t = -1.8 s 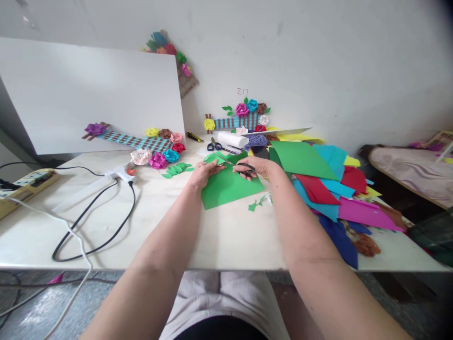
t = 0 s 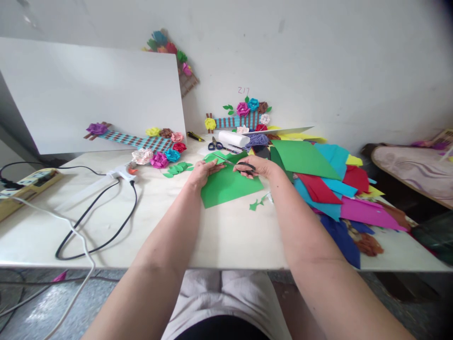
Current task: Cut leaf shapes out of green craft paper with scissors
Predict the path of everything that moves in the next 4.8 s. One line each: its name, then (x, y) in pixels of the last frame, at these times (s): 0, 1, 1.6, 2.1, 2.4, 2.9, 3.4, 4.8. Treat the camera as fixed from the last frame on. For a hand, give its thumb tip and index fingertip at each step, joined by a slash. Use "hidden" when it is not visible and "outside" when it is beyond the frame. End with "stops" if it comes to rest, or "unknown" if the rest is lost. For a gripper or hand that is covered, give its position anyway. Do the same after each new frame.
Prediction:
black-handled scissors: (241, 167) (241, 167) (240, 168) (238, 168) (238, 168) (238, 168) (237, 167) (231, 165)
left hand: (220, 160)/(218, 164) (218, 160)/(218, 164) (219, 161)/(218, 165) (221, 162)/(221, 165) (220, 162)/(221, 165) (220, 163)/(220, 166) (220, 161)/(220, 165) (214, 155)/(213, 156)
right hand: (234, 169)/(235, 173) (236, 171)/(236, 172) (231, 170)/(235, 173) (228, 171)/(234, 173) (228, 171)/(234, 173) (230, 172)/(236, 173) (230, 170)/(232, 173) (227, 162)/(227, 170)

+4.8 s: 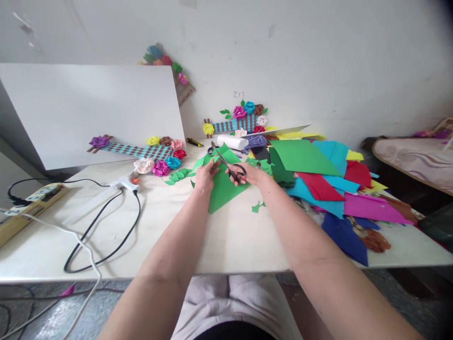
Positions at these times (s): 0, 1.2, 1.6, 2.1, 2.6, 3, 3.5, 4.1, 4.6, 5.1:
green craft paper sheet: (222, 185) (218, 185) (224, 183) (227, 196) (227, 200) (225, 200) (220, 197) (214, 193) (211, 191) (210, 192)
black-handled scissors: (231, 168) (224, 167) (234, 165) (231, 157) (229, 163) (229, 164) (231, 158) (233, 161) (239, 160) (244, 169)
left hand: (213, 160)/(213, 160) (211, 161)/(210, 164) (217, 164)/(219, 164) (228, 177)/(226, 179) (231, 182)/(221, 182) (232, 183)/(227, 183) (230, 174)/(224, 176) (228, 168)/(219, 173) (222, 166)/(216, 171) (219, 167)/(210, 172)
right hand: (226, 166)/(228, 173) (215, 165)/(220, 170) (227, 169)/(233, 171) (227, 167)/(226, 156) (226, 175)/(220, 157) (226, 177)/(220, 160) (225, 169)/(226, 156) (224, 163)/(228, 156) (230, 162)/(233, 161) (238, 170)/(240, 176)

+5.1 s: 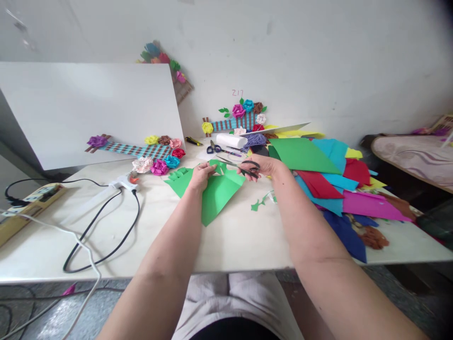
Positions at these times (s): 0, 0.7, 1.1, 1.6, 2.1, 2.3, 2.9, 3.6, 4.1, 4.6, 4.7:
black-handled scissors: (243, 167) (245, 169) (247, 169) (247, 170) (239, 169) (234, 171) (229, 172) (224, 171) (224, 168) (234, 164) (236, 164)
left hand: (218, 165)/(209, 171) (217, 166)/(211, 170) (217, 166)/(211, 168) (217, 166)/(211, 169) (219, 165)/(212, 169) (217, 165)/(212, 166) (213, 163)/(207, 166) (211, 163)/(205, 166) (209, 164)/(204, 165) (213, 162)/(208, 164) (213, 164)/(211, 164)
right hand: (237, 168)/(239, 174) (239, 170)/(241, 176) (241, 170)/(242, 176) (240, 171)/(243, 177) (231, 163)/(235, 173) (224, 163)/(231, 171) (220, 163)/(226, 176) (215, 158)/(219, 173) (215, 162)/(223, 171) (227, 158)/(230, 166) (230, 158)/(231, 166)

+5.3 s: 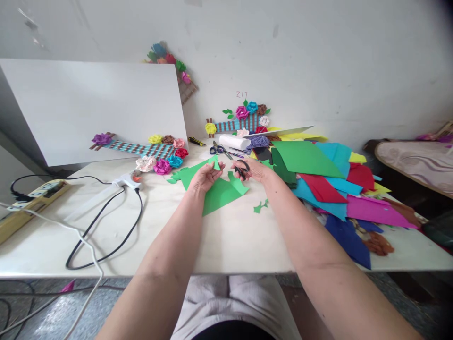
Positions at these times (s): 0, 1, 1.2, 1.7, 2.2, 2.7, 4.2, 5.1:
black-handled scissors: (238, 166) (241, 168) (243, 170) (236, 173) (232, 172) stops
right hand: (232, 161)/(233, 169) (237, 166)/(238, 173) (238, 169)/(241, 176) (228, 174)/(233, 178) (224, 169)/(229, 176) (222, 169)/(227, 175) stops

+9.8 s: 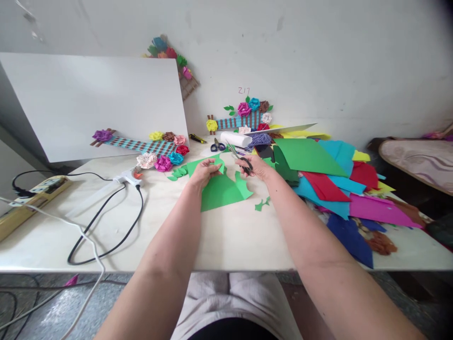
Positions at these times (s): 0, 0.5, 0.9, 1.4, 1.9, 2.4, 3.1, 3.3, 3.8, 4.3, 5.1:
green craft paper sheet: (217, 187) (213, 178) (213, 176) (214, 177) (211, 181) stops
black-handled scissors: (242, 162) (236, 163) (235, 162) (234, 162) (238, 165) (242, 168) (241, 167) (245, 170) (242, 174) stops
right hand: (234, 161)/(239, 165) (229, 168)/(229, 162) (229, 168)/(230, 161) (226, 167)/(228, 160) (234, 158)/(233, 168) (234, 168)/(238, 173) (237, 171)/(243, 170) (243, 174)/(248, 173) (229, 163)/(229, 166) stops

